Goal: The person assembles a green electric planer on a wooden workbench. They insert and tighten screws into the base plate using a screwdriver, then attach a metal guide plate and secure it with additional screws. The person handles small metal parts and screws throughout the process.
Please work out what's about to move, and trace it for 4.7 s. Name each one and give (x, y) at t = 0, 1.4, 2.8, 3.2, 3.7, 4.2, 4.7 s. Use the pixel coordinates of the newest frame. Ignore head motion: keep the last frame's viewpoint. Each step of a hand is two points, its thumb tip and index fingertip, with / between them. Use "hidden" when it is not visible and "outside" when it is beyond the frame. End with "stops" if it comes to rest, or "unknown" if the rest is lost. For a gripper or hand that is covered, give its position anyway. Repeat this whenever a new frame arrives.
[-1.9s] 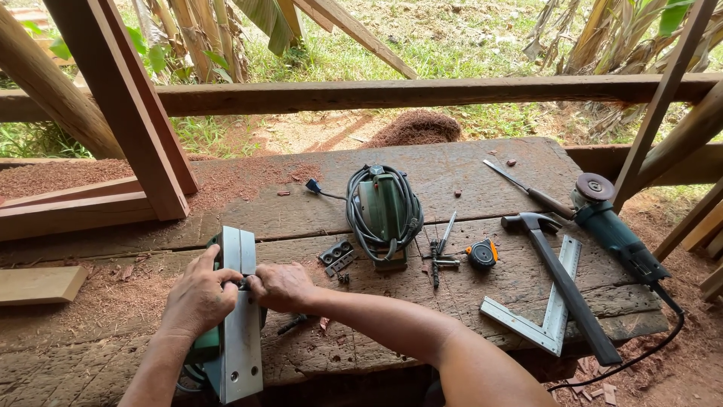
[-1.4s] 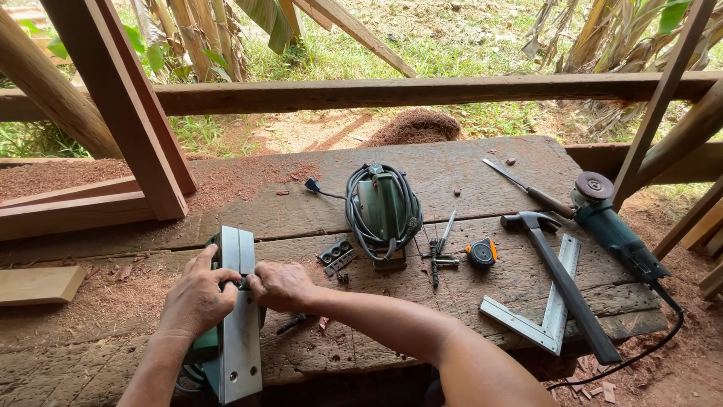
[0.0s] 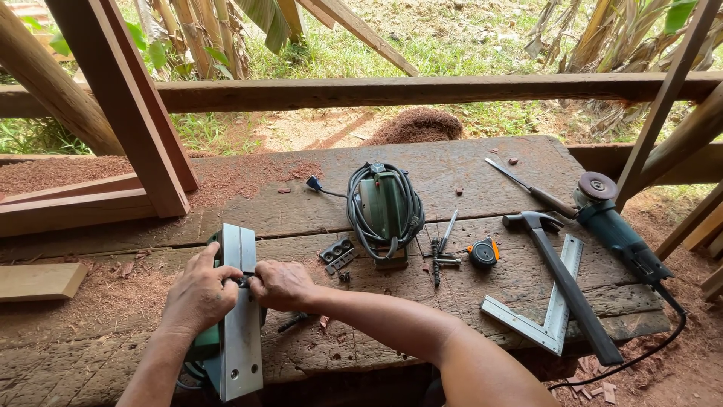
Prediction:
left hand: (226, 286)/(238, 274) (232, 281)/(231, 274) (221, 280)/(224, 275) (218, 287)/(226, 279) (215, 286)/(223, 277) stops
right hand: (249, 281)/(264, 283) (247, 277)/(262, 277) (255, 271)/(261, 265) (283, 277)/(285, 268) (238, 270)/(248, 272) (233, 280)/(232, 272) (230, 277)/(237, 272)

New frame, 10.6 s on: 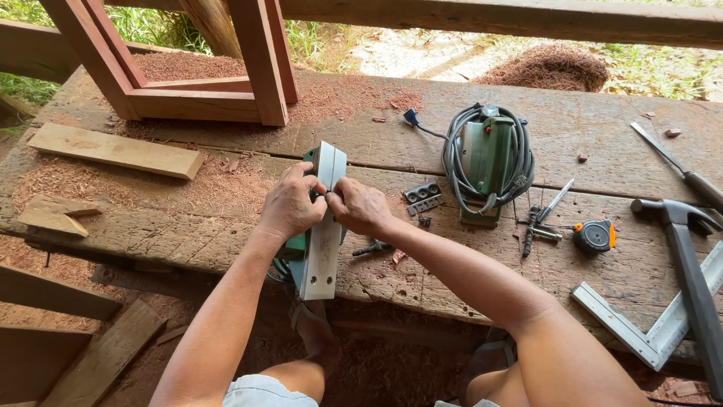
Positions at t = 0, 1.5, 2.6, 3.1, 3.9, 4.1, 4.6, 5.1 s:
dark three-hole clamp plate: hidden (332, 201) (326, 202) (321, 199) (322, 197) (343, 182) (376, 172) (368, 193)
left hand: (318, 200)/(319, 193) (316, 201)/(322, 190) (312, 184)/(312, 185) (305, 180)/(309, 176) (303, 181)/(308, 176) (310, 187)/(309, 178) stops
right hand: (329, 197)/(339, 197) (365, 175)/(368, 170) (326, 191)/(339, 199) (327, 204)/(322, 194) (324, 202)/(328, 191) (350, 181)/(354, 174) (381, 165)/(381, 160) (372, 182)/(370, 174)

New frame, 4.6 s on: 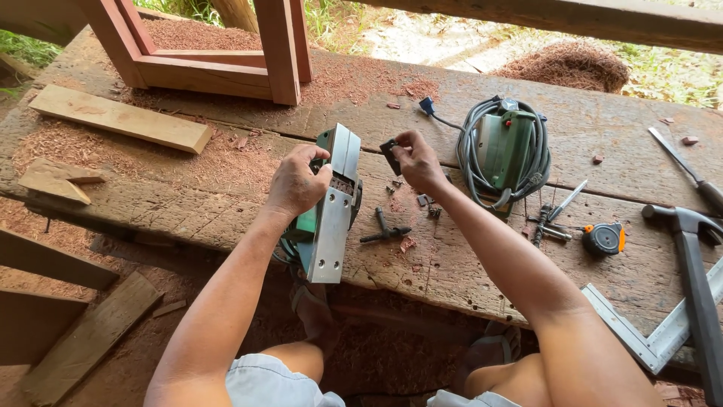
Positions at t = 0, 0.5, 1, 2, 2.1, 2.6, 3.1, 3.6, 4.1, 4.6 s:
green electric planer with silver base plate: (328, 206) (325, 204) (326, 204) (323, 206) (324, 205) (324, 206) (322, 205) (326, 206) (327, 206) (227, 188)
dark three-hole clamp plate: (391, 156) (380, 177) stops
slotted metal planer blade: (342, 184) (342, 184) (342, 184) (342, 184) (342, 184) (329, 181) (372, 162) (376, 178) stops
left hand: (326, 168)/(325, 157) (326, 167)/(325, 157) (326, 167)/(325, 156) (309, 158)/(316, 148) (309, 156)/(314, 147) (308, 157)/(314, 145) (312, 155)/(314, 145) (330, 177)/(313, 147) (313, 202)/(283, 165) (209, 184)/(197, 170)
right hand: (396, 150)/(396, 144) (385, 167)/(383, 158) (383, 171)/(381, 163) (374, 175)/(371, 164) (358, 183)/(347, 169) (337, 182)/(329, 174) (377, 144)/(367, 128) (389, 173)/(389, 161) (416, 174)/(412, 169) (445, 187)/(442, 175)

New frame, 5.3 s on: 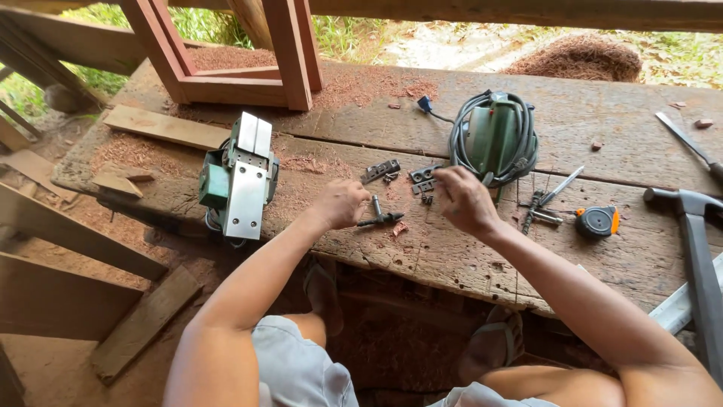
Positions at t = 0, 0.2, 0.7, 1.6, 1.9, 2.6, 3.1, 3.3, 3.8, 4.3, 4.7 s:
dark three-hole clamp plate: (425, 174) (425, 174) (425, 174) (425, 174) (417, 172) (400, 168) hidden hidden hidden (357, 173) (357, 173)
T-handle socket wrench: (380, 216) (380, 216) (380, 216) (380, 216) (379, 215) (377, 213) (377, 210) (387, 204) (370, 203) stops
left hand: (361, 206)/(368, 201) (351, 189)/(359, 182) (395, 171)/(398, 164) (406, 170)/(405, 154) (446, 202)/(451, 178) (401, 183)/(401, 180) (403, 179)/(409, 163) (395, 178)/(396, 173) (387, 181)/(385, 179) (462, 165)/(459, 145) (472, 188)/(476, 173)
right hand: (438, 184)/(434, 176) (436, 211)/(432, 200) (454, 225)/(447, 210) (448, 225)/(443, 211) (449, 224)/(446, 213) (445, 226)/(443, 213) (439, 225)/(438, 216) (444, 228)/(443, 216) (450, 238)/(447, 227) (455, 282)/(445, 254) (548, 225)/(560, 199)

